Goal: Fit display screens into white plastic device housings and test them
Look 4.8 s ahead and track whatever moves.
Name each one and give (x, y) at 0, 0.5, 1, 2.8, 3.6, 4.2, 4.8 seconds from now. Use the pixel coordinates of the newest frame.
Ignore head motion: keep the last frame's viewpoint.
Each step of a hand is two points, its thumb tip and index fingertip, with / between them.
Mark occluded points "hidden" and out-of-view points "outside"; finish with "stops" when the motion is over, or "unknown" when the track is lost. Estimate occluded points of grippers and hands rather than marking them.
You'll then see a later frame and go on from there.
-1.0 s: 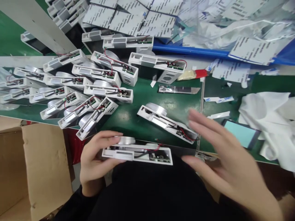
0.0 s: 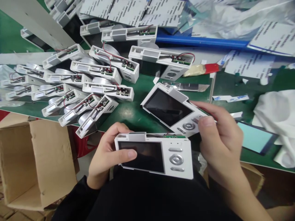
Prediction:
white camera housing with dark screen: (154, 155) (149, 145) (153, 119) (153, 108) (159, 114) stops
white camera housing with dark screen: (173, 111) (174, 113) (169, 86) (166, 84) stops
white camera with oval sticker on flip screen: hidden hidden hidden hidden hidden (198, 175) (204, 213)
left hand: (132, 152)/(126, 138) (133, 150)/(126, 135) (136, 128)/(138, 112) (144, 112)/(126, 100) unknown
right hand: (195, 116)/(187, 102) (192, 118)/(186, 104) (181, 99)/(177, 80) unknown

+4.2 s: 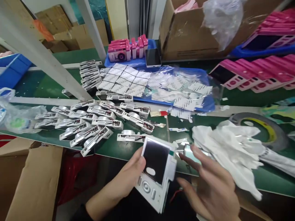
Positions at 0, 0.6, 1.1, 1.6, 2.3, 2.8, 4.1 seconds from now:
white camera with oval sticker on flip screen: (156, 172) (151, 183) (153, 173) (152, 168) (152, 167) (153, 167) (153, 164)
left hand: (144, 154)/(153, 147) (140, 204)/(126, 146) (148, 193)/(142, 154) (149, 183)/(146, 162) (150, 183)/(146, 156) (151, 183)/(144, 147) (152, 182)/(143, 147)

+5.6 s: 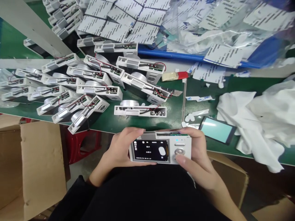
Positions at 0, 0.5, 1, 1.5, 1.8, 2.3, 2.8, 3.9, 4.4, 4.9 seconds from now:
white camera with oval sticker on flip screen: (160, 149) (164, 157) (164, 158) (164, 156) (162, 156) (160, 161) (159, 158) (162, 162) (161, 158) (165, 153)
left hand: (155, 163)/(145, 127) (161, 173)/(153, 136) (162, 176)/(155, 138) (160, 174)/(154, 136) (159, 174)/(153, 137) (148, 166)/(147, 159) (146, 162)/(150, 154) (156, 175)/(149, 147) (155, 168)/(148, 142) (159, 165)/(155, 138)
right hand: (175, 151)/(176, 133) (182, 152)/(180, 141) (180, 150)/(180, 142) (179, 151)/(178, 139) (177, 154)/(171, 135) (173, 157)/(165, 137) (177, 158)/(173, 129) (180, 161)/(174, 133) (180, 156)/(174, 133) (180, 149)/(176, 136)

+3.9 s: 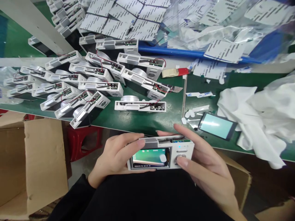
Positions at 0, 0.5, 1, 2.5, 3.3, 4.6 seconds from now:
white camera with oval sticker on flip screen: (160, 153) (160, 150) (163, 146) (159, 150) (161, 145) (162, 147)
left hand: (155, 168)/(147, 138) (153, 161)/(147, 134) (158, 158)/(153, 130) (154, 163)/(146, 130) (157, 161)/(150, 127) (158, 165)/(152, 128)
right hand: (178, 153)/(173, 126) (178, 148)/(173, 126) (178, 142)/(174, 129) (171, 150)/(168, 128) (179, 138)/(173, 128) (179, 141)/(173, 128)

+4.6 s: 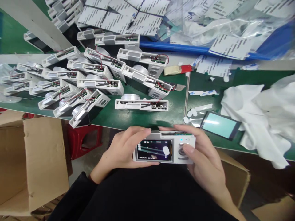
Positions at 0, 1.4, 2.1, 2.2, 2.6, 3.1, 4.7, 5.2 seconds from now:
white camera with oval sticker on flip screen: (164, 148) (165, 150) (165, 150) (165, 150) (165, 151) (162, 160) (262, 168) (183, 184)
left hand: (160, 165)/(154, 128) (159, 165)/(156, 129) (160, 167)/(156, 129) (160, 166)/(156, 129) (164, 175)/(149, 126) (125, 124)/(130, 139) (143, 134)/(160, 129) (170, 195)/(145, 112)
right hand: (182, 142)/(175, 128) (183, 142)/(175, 131) (182, 142)/(175, 132) (184, 142)/(176, 131) (184, 140)/(175, 128) (180, 147)/(171, 134) (194, 129)/(159, 139) (179, 140)/(161, 144)

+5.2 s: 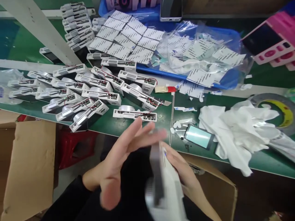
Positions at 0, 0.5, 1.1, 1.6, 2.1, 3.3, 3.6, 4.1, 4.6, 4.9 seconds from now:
white camera with oval sticker on flip screen: (167, 184) (153, 162) (151, 153) (151, 150) (151, 149) (151, 149) (151, 149) (151, 149) (152, 153) (152, 153)
left hand: (153, 185)/(138, 120) (144, 217)/(165, 206) (141, 171)/(141, 148) (145, 165)/(135, 137) (144, 162)/(135, 131) (146, 162)/(137, 132) (145, 162)/(137, 132) (145, 162)/(137, 135) (145, 164)/(138, 138) (146, 164)/(140, 137)
right hand: (165, 146)/(151, 150) (161, 144)/(151, 141) (164, 146)/(157, 133) (166, 146)/(159, 134) (165, 158)/(164, 129) (160, 149)/(159, 130) (157, 154)/(162, 129) (164, 149)/(163, 138) (178, 147)/(164, 141) (178, 144)/(159, 140)

